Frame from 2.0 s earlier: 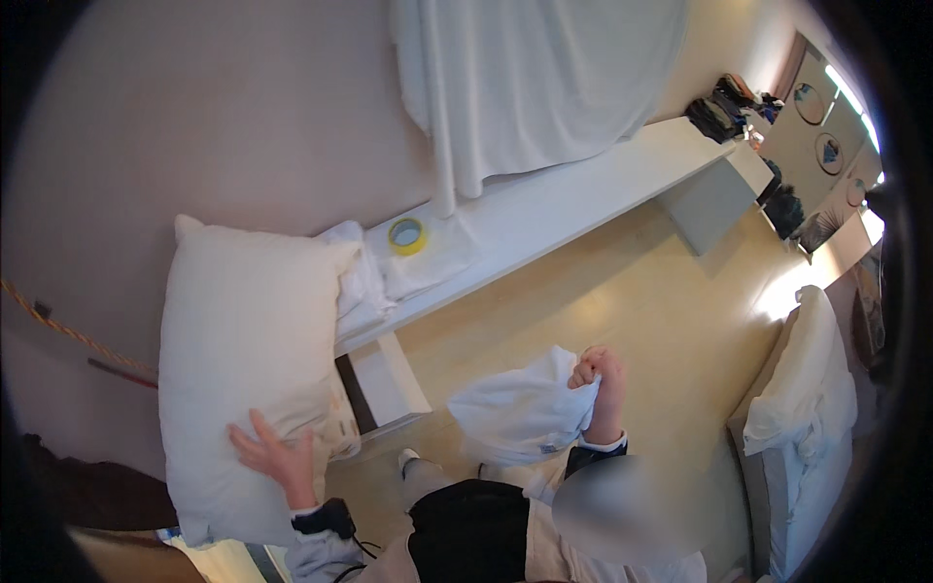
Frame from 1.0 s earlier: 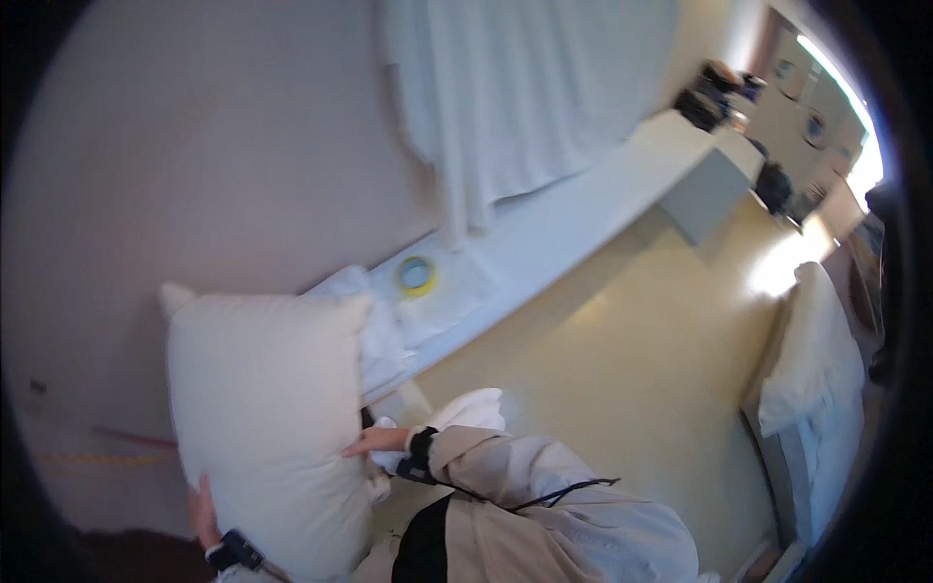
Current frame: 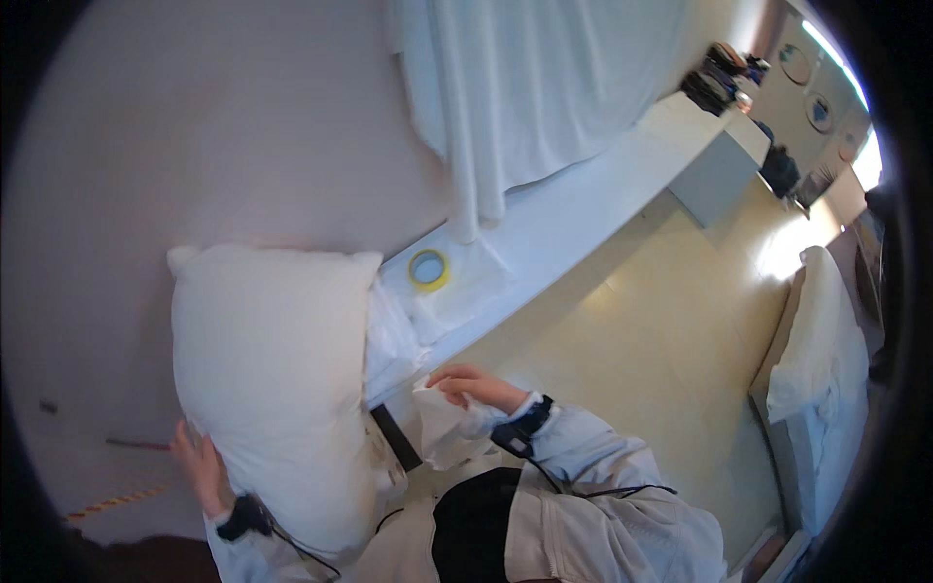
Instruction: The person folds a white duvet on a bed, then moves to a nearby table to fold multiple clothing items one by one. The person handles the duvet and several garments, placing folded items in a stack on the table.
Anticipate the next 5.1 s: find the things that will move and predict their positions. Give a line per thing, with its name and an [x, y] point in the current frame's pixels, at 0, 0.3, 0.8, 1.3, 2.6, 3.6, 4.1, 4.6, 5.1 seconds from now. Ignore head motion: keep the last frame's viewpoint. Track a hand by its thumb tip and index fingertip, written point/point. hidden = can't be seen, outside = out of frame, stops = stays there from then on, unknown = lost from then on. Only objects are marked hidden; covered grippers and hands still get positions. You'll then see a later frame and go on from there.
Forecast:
white pillow: [274, 386] [289, 354] [289, 354] hidden hidden hidden hidden hidden hidden
white cloth: [449, 423] [584, 362] [738, 280] [746, 183] [733, 93] [733, 98] [738, 120] [742, 118] [743, 134]
camouflage top with black sleeves: hidden hidden [711, 85] [711, 85] [711, 85] [718, 85] [717, 114] [716, 117] [722, 127]
left hand: [201, 437]/[181, 423] [413, 382]/[398, 342] [715, 275]/[714, 264] [745, 154]/[747, 162] [725, 80]/[723, 81] [733, 97]/[726, 93] [716, 104]/[716, 103] [721, 100]/[718, 94] [721, 112]/[719, 115]
right hand: [445, 387]/[433, 389] [590, 325]/[581, 301] [779, 276]/[775, 274] [758, 196]/[754, 191] [755, 122]/[753, 124] [729, 85]/[725, 84] [726, 101]/[720, 98] [740, 114]/[740, 117] [735, 106]/[731, 105]

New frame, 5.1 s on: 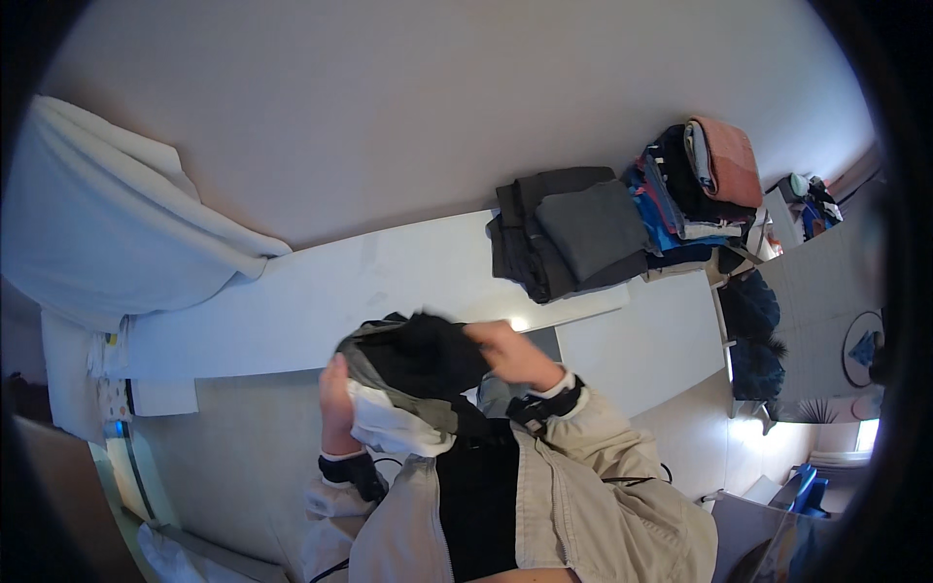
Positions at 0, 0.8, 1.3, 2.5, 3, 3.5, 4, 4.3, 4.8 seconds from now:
white cloth: [394, 424] [379, 355] [438, 378] [387, 392] [311, 392] [407, 332] [409, 347] [356, 348] [352, 391]
camouflage top with black sleeves: [413, 364] [395, 285] [373, 235] stops
gray garment: [590, 229] [590, 229] [553, 244] [308, 430] [240, 302] [420, 252] [423, 273] stops
dark gray zip jacket: [525, 240] [525, 240] [525, 240] [525, 240] [638, 250] [599, 295] [603, 289] [604, 292] [611, 272]
left hand: [333, 356]/[356, 352] [339, 297]/[342, 285] [439, 348]/[439, 327] [285, 434]/[251, 422] [164, 324]/[155, 296] [379, 250]/[383, 257] [387, 322]/[386, 319] [226, 344]/[245, 352] [279, 358]/[287, 365]
right hand: [471, 351]/[458, 341] [545, 327]/[546, 310] [600, 240]/[587, 231] [559, 279]/[577, 260] [749, 274]/[744, 255] [696, 354]/[715, 352] [651, 295]/[648, 282] [585, 339]/[611, 293] [638, 313]/[639, 292]

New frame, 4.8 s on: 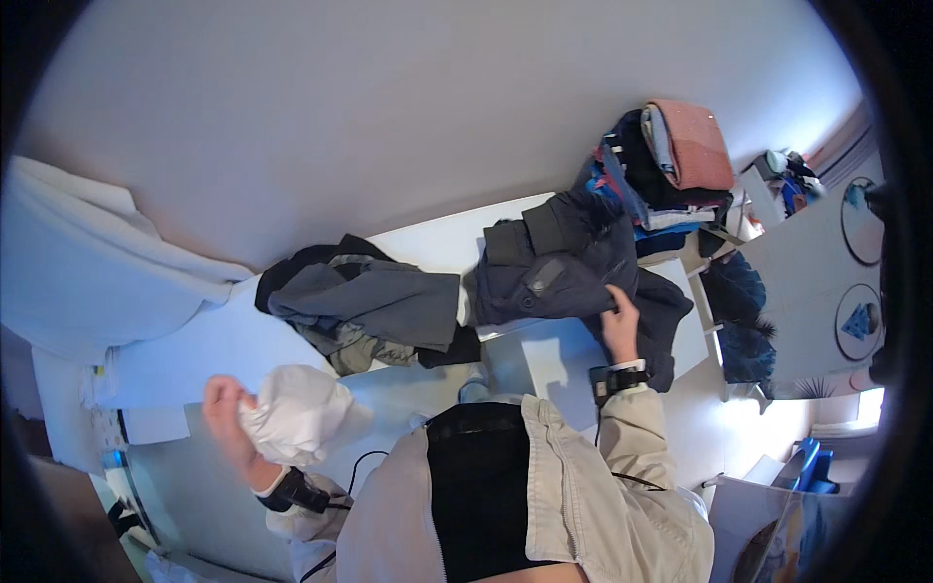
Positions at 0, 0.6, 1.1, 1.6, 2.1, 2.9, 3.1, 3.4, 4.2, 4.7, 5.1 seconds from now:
white cloth: [302, 414] [457, 370] [466, 343] [476, 339] [477, 357] [453, 332] [491, 351] [481, 341] [469, 470] [305, 523] outside
dark gray zip jacket: [571, 273] [588, 316] [562, 302] [579, 314] [582, 324] [557, 304] [555, 316] [556, 301] [553, 357] [460, 441] [405, 472]
left hand: [231, 386]/[240, 392] [460, 327]/[466, 320] [475, 285]/[476, 276] [499, 289]/[495, 285] [504, 322]/[505, 311] [455, 279]/[454, 267] [513, 316]/[516, 299] [568, 345]/[560, 330] [485, 456]/[469, 449] [219, 501]/[224, 479] outside
right hand: [605, 313]/[604, 290] [618, 254]/[616, 245] [512, 309]/[513, 305] [531, 291]/[528, 288] [506, 297]/[521, 305] [532, 314]/[553, 318] [545, 325]/[553, 326] [574, 318]/[575, 336] [551, 393]/[567, 394] [669, 420]/[661, 424] [490, 443]/[492, 409]

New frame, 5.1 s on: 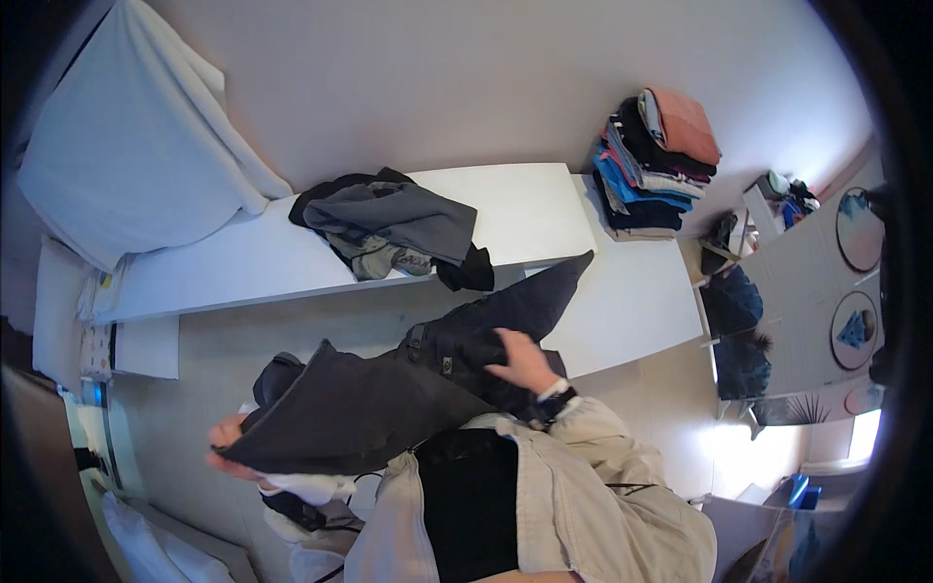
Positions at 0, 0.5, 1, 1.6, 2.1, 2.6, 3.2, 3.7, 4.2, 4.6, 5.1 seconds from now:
white cloth: [309, 485] [280, 557] [315, 436] [405, 287] [438, 297] [506, 360] [625, 409] [659, 388] [654, 349] [665, 341] [680, 332]
dark gray zip jacket: [401, 391] [331, 435] [371, 193] [462, 205] stops
pink, beige and blue sweater: [681, 124] [681, 124] [681, 124] [681, 124] [681, 124] [681, 124] [681, 124] [681, 124] [681, 124] [676, 126] [706, 191]
left hand: [205, 457]/[232, 455] [169, 541]/[169, 532] [250, 377]/[235, 361] [379, 252]/[377, 246] [419, 262]/[421, 258] [513, 281]/[517, 288] [672, 337]/[672, 353] [670, 346]/[668, 335] [640, 316]/[636, 326] [648, 339]/[647, 346] [671, 319]/[651, 300]
right hand: [492, 365]/[498, 329] [363, 349]/[357, 342] [521, 89]/[480, 57] [605, 247]/[608, 244] [500, 279]/[508, 253] [503, 382]/[513, 347] [617, 397]/[610, 385] [664, 352]/[655, 350] [664, 307]/[654, 288] [697, 151]/[705, 142] [705, 242]/[698, 236]

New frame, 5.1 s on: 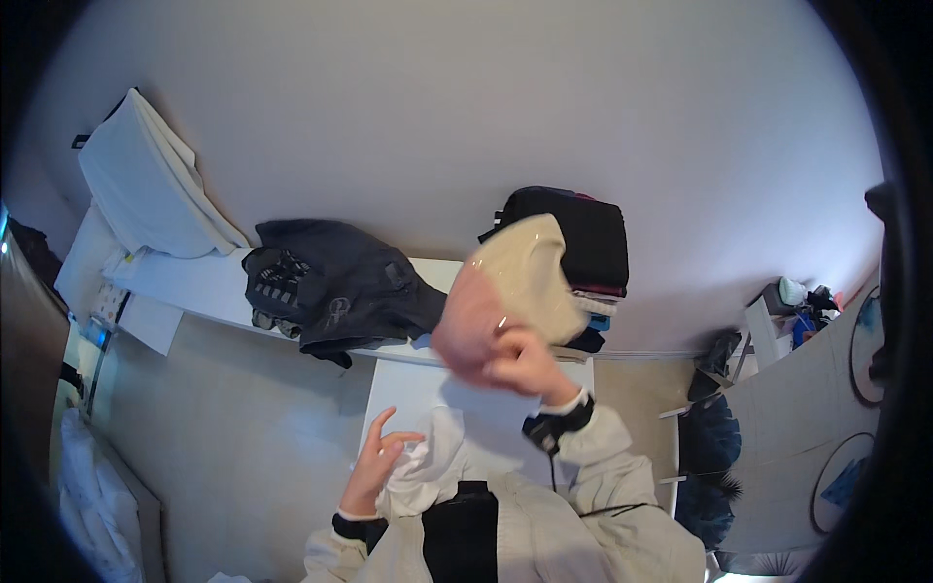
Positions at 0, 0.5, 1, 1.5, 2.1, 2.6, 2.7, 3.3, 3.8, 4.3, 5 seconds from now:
white cloth: [427, 463] [385, 481] hidden hidden [364, 492] [368, 504] [360, 511] [316, 494] [324, 489] [343, 449] [380, 452]
pink, beige and blue sweater: [503, 303] [399, 398] [400, 440] [327, 450] [362, 444] [359, 455] [390, 462] [310, 462] [330, 452] [358, 284] [384, 297]
left hand: [403, 443]/[402, 417] [349, 407]/[375, 395] [330, 416]/[359, 399] [293, 446]/[313, 426] [299, 441]/[319, 432] [310, 448]/[329, 435] [348, 454]/[365, 447] [251, 467]/[252, 482] [299, 445]/[291, 457] [313, 428]/[311, 429] [360, 416]/[358, 417]
right hand: [491, 370]/[489, 361] [463, 391]/[456, 379] [419, 406]/[416, 400] [375, 419]/[375, 411] [416, 400]/[408, 399] [401, 432]/[398, 425] [376, 452]/[364, 438] [315, 440]/[329, 446] [324, 455]/[307, 424] [388, 249]/[396, 230] [569, 271]/[571, 244]

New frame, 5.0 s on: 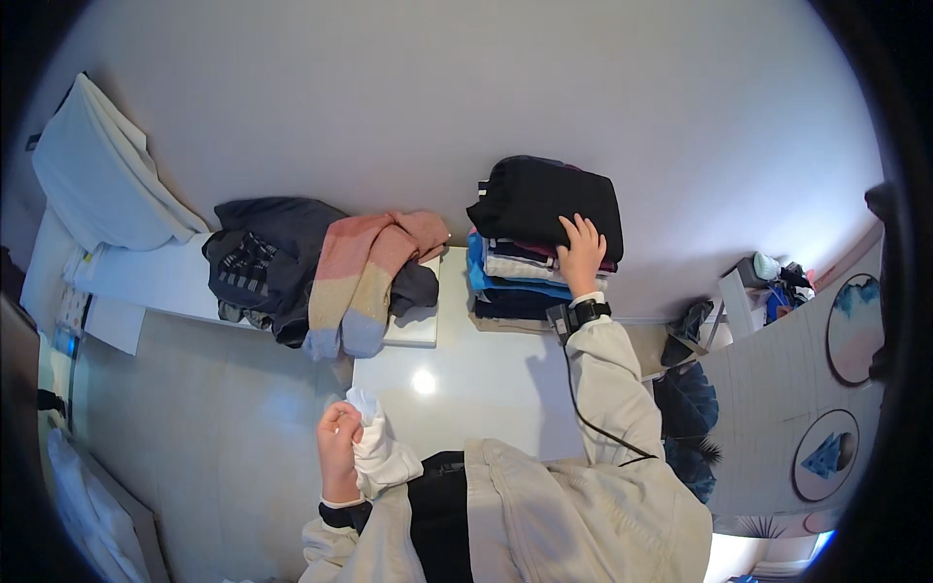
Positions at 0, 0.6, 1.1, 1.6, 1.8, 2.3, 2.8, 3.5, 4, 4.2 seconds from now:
white cloth: [382, 452] [394, 443] [356, 484] [319, 522] [339, 514] [349, 472] [361, 465] [369, 483] [369, 478] [360, 477]
black garment: [547, 204] [491, 347] [337, 440] [242, 488] [261, 475] [352, 393] [355, 384] [327, 413] [336, 407] [341, 412]
left hand: [355, 414]/[354, 417] [374, 388]/[404, 374] [288, 477]/[263, 437] [226, 521]/[217, 489] [237, 498]/[242, 470] [298, 431]/[308, 412] [345, 419]/[342, 424] [351, 446]/[352, 449] [356, 447]/[355, 440] [334, 448]/[334, 441]
right hand: [563, 245]/[567, 217] [527, 344]/[509, 325] [392, 412]/[373, 412] [374, 415]/[366, 430] [351, 441]/[336, 428] [352, 394]/[341, 390] [357, 386]/[352, 388] [343, 442]/[344, 444] [362, 431]/[365, 430] [380, 410]/[365, 404]

